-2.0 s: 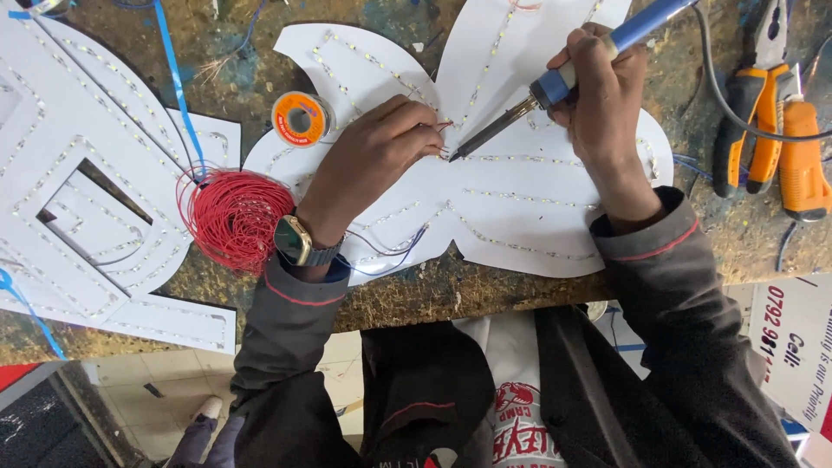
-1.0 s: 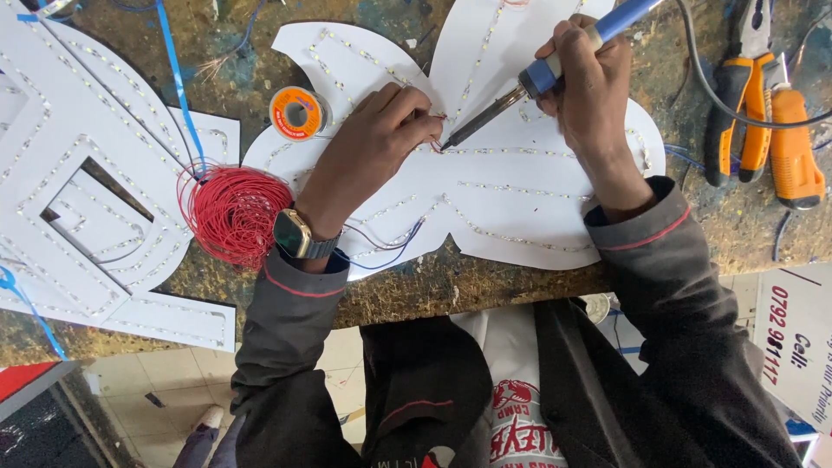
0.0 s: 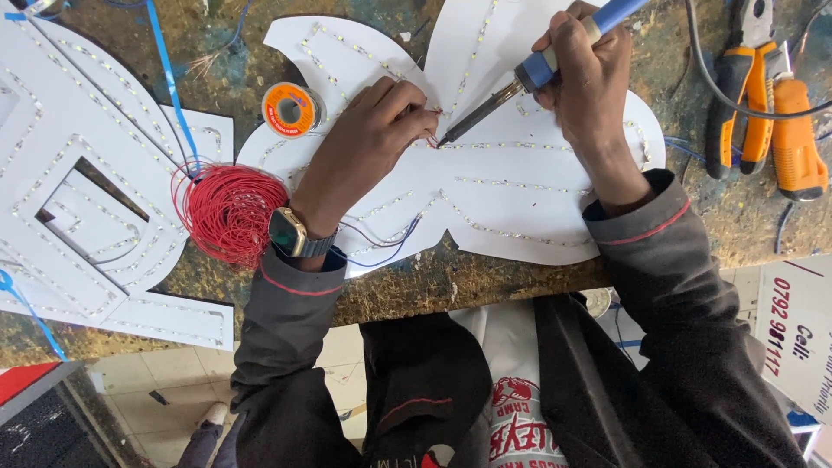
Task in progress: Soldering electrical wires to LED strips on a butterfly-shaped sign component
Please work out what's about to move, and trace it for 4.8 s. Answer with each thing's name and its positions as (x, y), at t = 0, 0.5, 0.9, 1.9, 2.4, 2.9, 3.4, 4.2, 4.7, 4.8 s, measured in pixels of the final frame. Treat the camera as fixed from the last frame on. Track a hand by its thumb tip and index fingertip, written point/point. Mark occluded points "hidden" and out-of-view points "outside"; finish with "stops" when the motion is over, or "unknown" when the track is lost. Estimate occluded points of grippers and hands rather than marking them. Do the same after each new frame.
right hand: (559, 17)/(547, 52) (571, 22)/(549, 54) (571, 22)/(552, 55) (576, 29)/(552, 51) (573, 30)/(549, 49) (576, 22)/(555, 52) (572, 28)/(551, 49) (567, 27)/(547, 53) stops

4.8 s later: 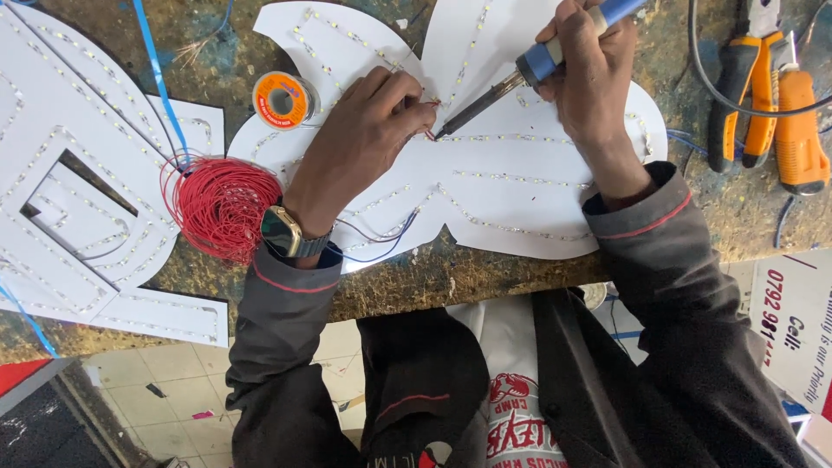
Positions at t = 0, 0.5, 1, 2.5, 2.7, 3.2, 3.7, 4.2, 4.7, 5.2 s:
blue-handled soldering iron: (538, 61) (538, 61) (539, 60) (592, 39) (591, 40) (590, 39) (588, 41) (588, 41) (588, 37) (623, 40)
left hand: (412, 115)/(422, 124) (414, 114)/(421, 124) (421, 117)/(421, 125) (424, 117)/(422, 110) (422, 108)/(428, 103) (432, 112)/(428, 107) (435, 118)/(433, 109) (440, 119)/(439, 115) (440, 118)/(437, 114) (318, 89)/(306, 98)
right hand: (568, 11)/(546, 45) (568, 14)/(544, 42) (574, 15)/(549, 39) outside/(608, 21) outside/(607, 22) outside/(609, 22) outside/(608, 23) outside/(606, 27) outside/(605, 18) outside/(632, 18)

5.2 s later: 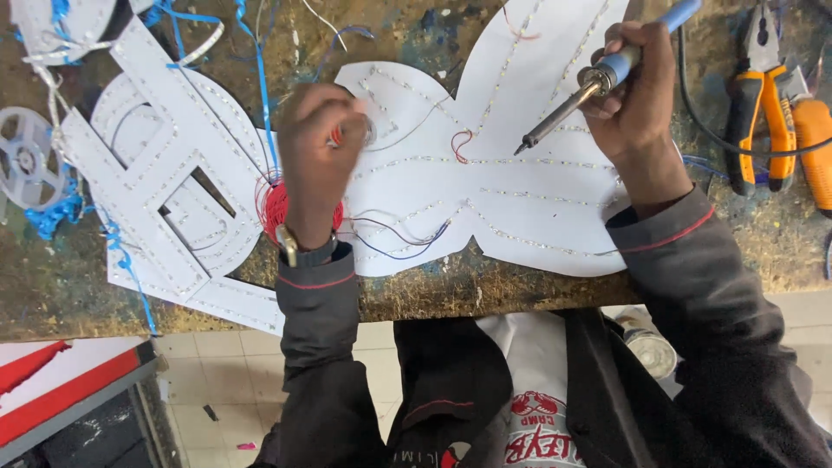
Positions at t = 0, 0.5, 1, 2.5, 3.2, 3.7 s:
blue-handled soldering iron: (608, 73) (617, 112) (651, 111) (730, 148) (717, 139) (577, 125)
orange solder spool: (346, 133) (352, 138) (250, 124) stops
white butterfly-shaped LED sign: (476, 175) (476, 175) (476, 175) (477, 161) outside outside
coil of red wire: (289, 212) (289, 212) (282, 213) (247, 263) stops
short red jumper wire: (458, 144) (458, 144) (458, 144) (458, 144) outside outside
left hand: (370, 114)/(361, 120) (369, 149)/(339, 104) (343, 199)/(308, 155) (374, 144)/(351, 142) (141, 35)/(148, 53) outside
right hand: (624, 27)/(613, 56) (627, 58)/(627, 90) (660, 67)/(654, 95) (745, 108)/(730, 129) (725, 101)/(720, 129) (590, 95)/(570, 118)

